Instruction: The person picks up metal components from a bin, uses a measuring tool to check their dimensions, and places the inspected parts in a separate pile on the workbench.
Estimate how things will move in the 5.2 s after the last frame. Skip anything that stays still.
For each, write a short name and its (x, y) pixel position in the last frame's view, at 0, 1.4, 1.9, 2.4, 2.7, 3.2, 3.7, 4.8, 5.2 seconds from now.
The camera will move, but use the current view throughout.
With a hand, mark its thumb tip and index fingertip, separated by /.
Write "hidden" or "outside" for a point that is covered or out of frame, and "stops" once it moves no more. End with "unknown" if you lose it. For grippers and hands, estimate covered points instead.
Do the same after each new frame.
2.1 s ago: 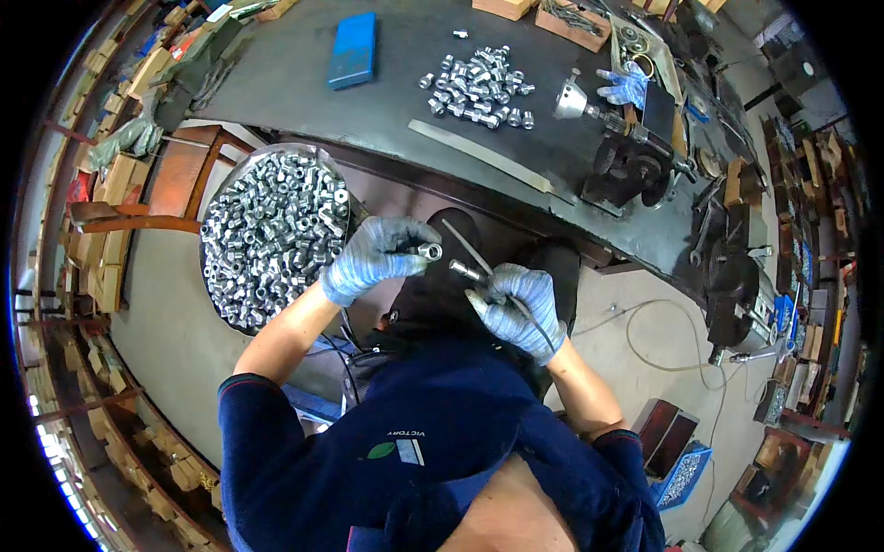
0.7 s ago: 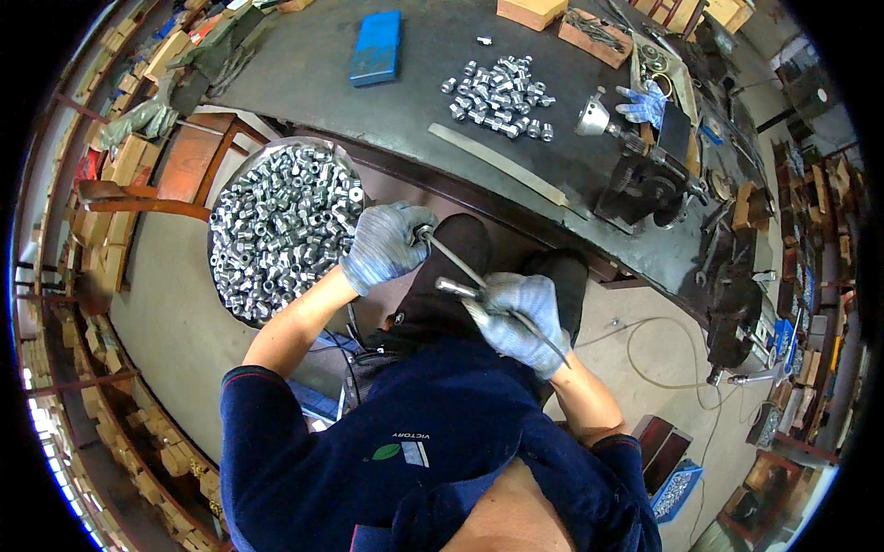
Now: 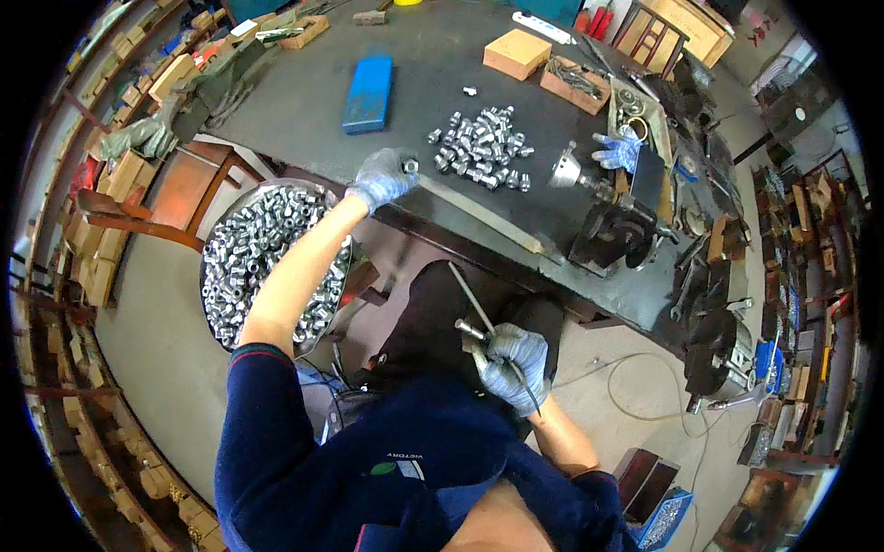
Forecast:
thin round metal file: (495, 334) (492, 342) (477, 338) (473, 343) (476, 347) (469, 350) (467, 325) (503, 332) (498, 336)
steel plug gauge: (472, 330) (473, 337) (453, 332) (441, 327) (447, 332) (438, 348) (435, 321) (485, 327) (479, 329)
silver metal fitting: hidden hidden (392, 281) (411, 310) (423, 318) (405, 277) (422, 252) hidden hidden
left hand: (412, 173)/(412, 161) (319, 220)/(318, 206) (393, 290)/(394, 278) (422, 329)/(432, 311) (430, 326)/(438, 313) (410, 280)/(413, 269) (425, 257)/(426, 245) (322, 185)/(318, 176) (308, 204)/(293, 196)
right hand: (467, 351)/(488, 361) (472, 351)/(489, 362) (451, 353)/(477, 360) (436, 353)/(465, 355) (438, 354)/(465, 356) (439, 378)/(469, 375) (434, 341)/(455, 342) (483, 342)/(500, 355) (478, 345)/(497, 358)

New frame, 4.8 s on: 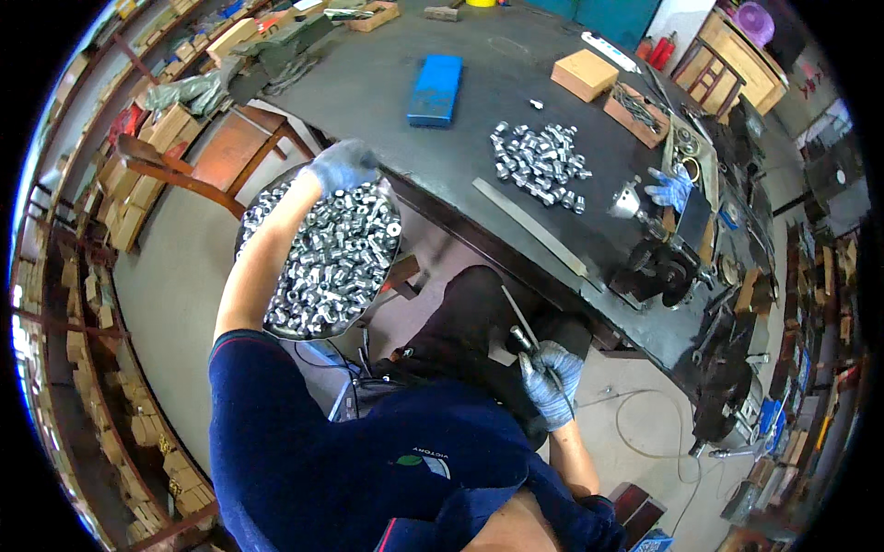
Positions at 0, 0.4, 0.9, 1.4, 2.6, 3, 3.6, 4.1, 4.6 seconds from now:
thin round metal file: (539, 348) (534, 351) (534, 355) (535, 355) (519, 356) (523, 355) (544, 358) (529, 373) (521, 343)
steel plug gauge: (522, 339) (517, 341) (519, 345) (515, 342) (492, 337) (498, 334) (524, 347) (501, 366) (496, 335)
silver metal fitting: hidden hidden hidden (478, 307) (471, 323) (482, 320) (472, 290) (469, 290) (491, 266)
left hand: (380, 172)/(377, 162) (360, 187)/(346, 178) (351, 183)/(349, 175) (476, 303)/(483, 298) (475, 331)/(485, 319) (478, 336)/(494, 315) (477, 296)/(480, 286) (470, 294)/(476, 284) (489, 271)/(494, 258)
right hand: (518, 354)/(532, 369) (514, 356)/(529, 372) (514, 358)/(530, 374) (508, 359)/(526, 371) (488, 361)/(513, 369) (491, 361)/(513, 367) (513, 367)/(533, 377) (498, 389)/(525, 398) (496, 348)/(516, 364)

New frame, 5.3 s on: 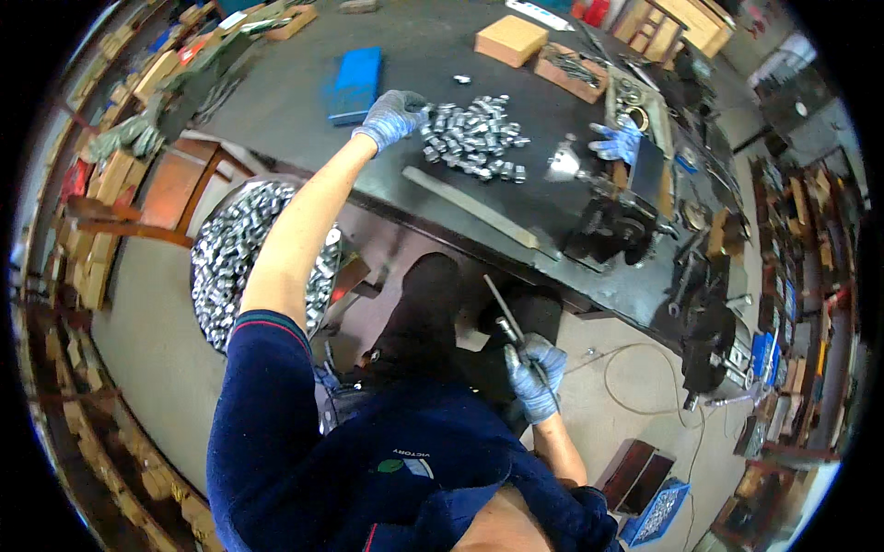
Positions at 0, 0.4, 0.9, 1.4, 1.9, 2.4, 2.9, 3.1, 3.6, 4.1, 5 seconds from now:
thin round metal file: (524, 341) (509, 339) (510, 347) (490, 343) (478, 338) (488, 333) (497, 359) (489, 361) (472, 339) (497, 339) (515, 337)
steel plug gauge: (508, 331) (493, 330) (493, 338) (469, 337) (443, 321) (459, 316) (470, 356) (456, 353) (440, 335) (473, 336) (501, 334)
silver metal fitting: hidden hidden hidden (375, 279) (423, 307) (448, 302) (424, 281) (426, 283) (427, 260) (422, 195) (460, 81)
left hand: (425, 116)/(421, 109) (282, 197)/(280, 193) (294, 217)/(288, 208) (383, 282)/(377, 264) (424, 319)/(432, 301) (446, 316)/(450, 298) (423, 282)/(427, 270) (422, 282)/(428, 273) (427, 265)/(425, 253) (432, 205)/(420, 196) (395, 123)/(394, 113)
right hand: (505, 347)/(515, 359) (494, 344)/(505, 357) (494, 351)/(503, 364) (468, 355)/(489, 365) (441, 349)/(469, 353) (452, 341)/(474, 346) (466, 379)/(493, 383) (454, 379)/(480, 382) (438, 353)/(463, 359) (470, 355)/(490, 364) (499, 350)/(509, 358)

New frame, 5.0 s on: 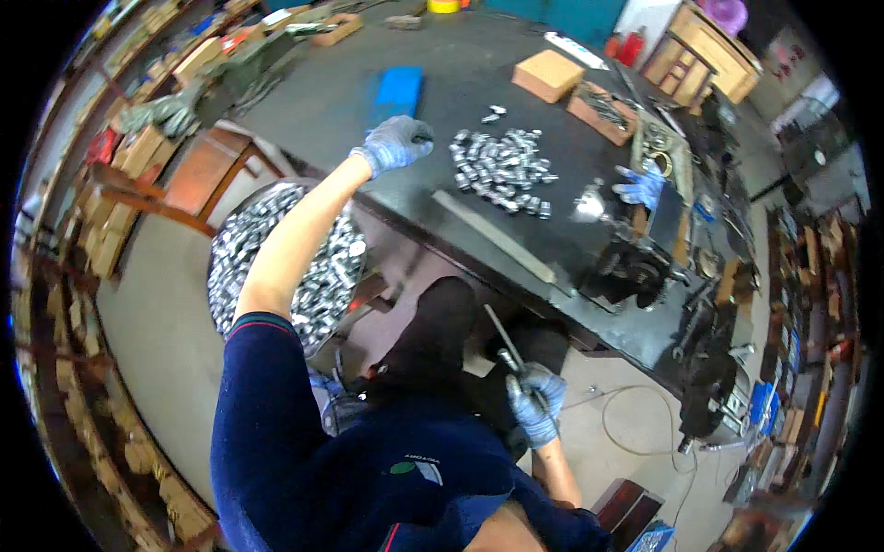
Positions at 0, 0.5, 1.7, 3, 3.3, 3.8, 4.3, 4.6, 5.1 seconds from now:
thin round metal file: (522, 366) (513, 370) (488, 363) (491, 384) (473, 363) (514, 365) (521, 367) (510, 367) (503, 369)
steel plug gauge: (510, 362) (500, 365) (461, 351) (462, 379) (437, 347) (494, 356) (505, 356) (493, 357) (485, 360)
silver metal fitting: hidden hidden (424, 325) (424, 292) (437, 303) (485, 172) hidden hidden hidden
left hand: (427, 147)/(427, 137) (301, 209)/(294, 200) (421, 338)/(428, 320) (428, 296)/(433, 283) (441, 307)/(446, 292) (484, 190)/(478, 176) (466, 145)/(462, 134) (323, 212)/(326, 201) (273, 247)/(260, 242)
right hand: (506, 377)/(514, 385) (500, 376)/(513, 391) (455, 375)/(481, 383) (459, 405)/(486, 410) (438, 371)/(462, 376) (488, 367)/(504, 387) (503, 373)/(511, 385) (491, 371)/(502, 384) (484, 373)/(497, 388)

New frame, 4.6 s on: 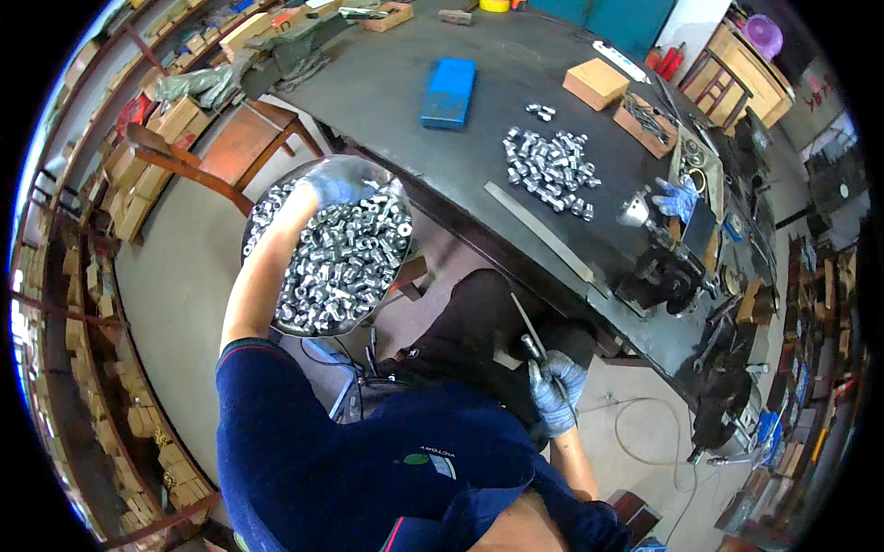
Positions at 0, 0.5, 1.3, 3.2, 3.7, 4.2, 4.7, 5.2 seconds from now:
thin round metal file: (547, 359) (540, 360) (540, 364) (534, 368) (503, 338) (529, 359) (550, 364) (551, 364)
steel plug gauge: (532, 348) (524, 350) (524, 354) (505, 362) (467, 316) (502, 353) (531, 354) (538, 354)
silver metal fitting: hidden hidden hidden (462, 276) (473, 301) (452, 248) hidden hidden
left hand: (374, 190)/(377, 180) (318, 220)/(303, 214) (317, 222)/(314, 209) (464, 280)/(471, 268) (475, 307)/(479, 292) (459, 259)/(457, 247) (549, 166)/(542, 156) (465, 157)/(466, 142)
right hand: (529, 361)/(538, 374) (521, 363)/(533, 378) (520, 367)/(535, 382) (503, 385)/(528, 391) (468, 338)/(484, 341) (499, 371)/(521, 384) (525, 370)/(538, 382) (533, 370)/(544, 383)

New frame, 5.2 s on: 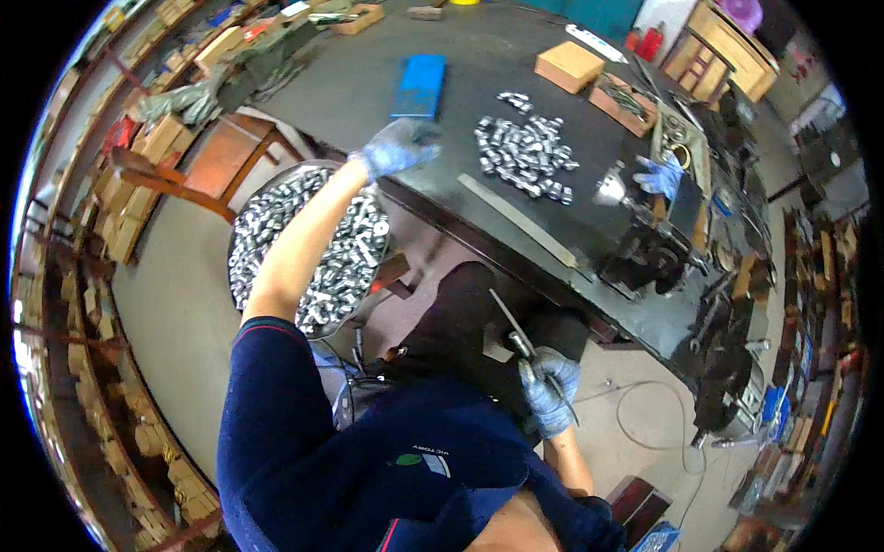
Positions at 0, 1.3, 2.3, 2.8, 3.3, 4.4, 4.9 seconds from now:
thin round metal file: (535, 355) (505, 339) (521, 341) (497, 346) (534, 335) (529, 340) (524, 345)
steel plug gauge: (521, 345) (475, 327) (494, 328) (460, 336) (509, 325) (516, 332) (510, 336)
silver metal fitting: hidden (427, 290) (436, 275) (441, 278) (481, 185) hidden hidden
left hand: (435, 151)/(437, 136) (423, 300)/(434, 283) (444, 288)/(450, 275) (445, 282)/(450, 272) (494, 198)/(483, 183) (259, 228)/(251, 218) (268, 225)/(254, 220)
right hand: (517, 361)/(529, 374) (471, 351)/(497, 358) (486, 352)/(511, 361) (459, 358)/(488, 366) (500, 344)/(519, 357) (515, 348)/(528, 361) (509, 352)/(522, 363)

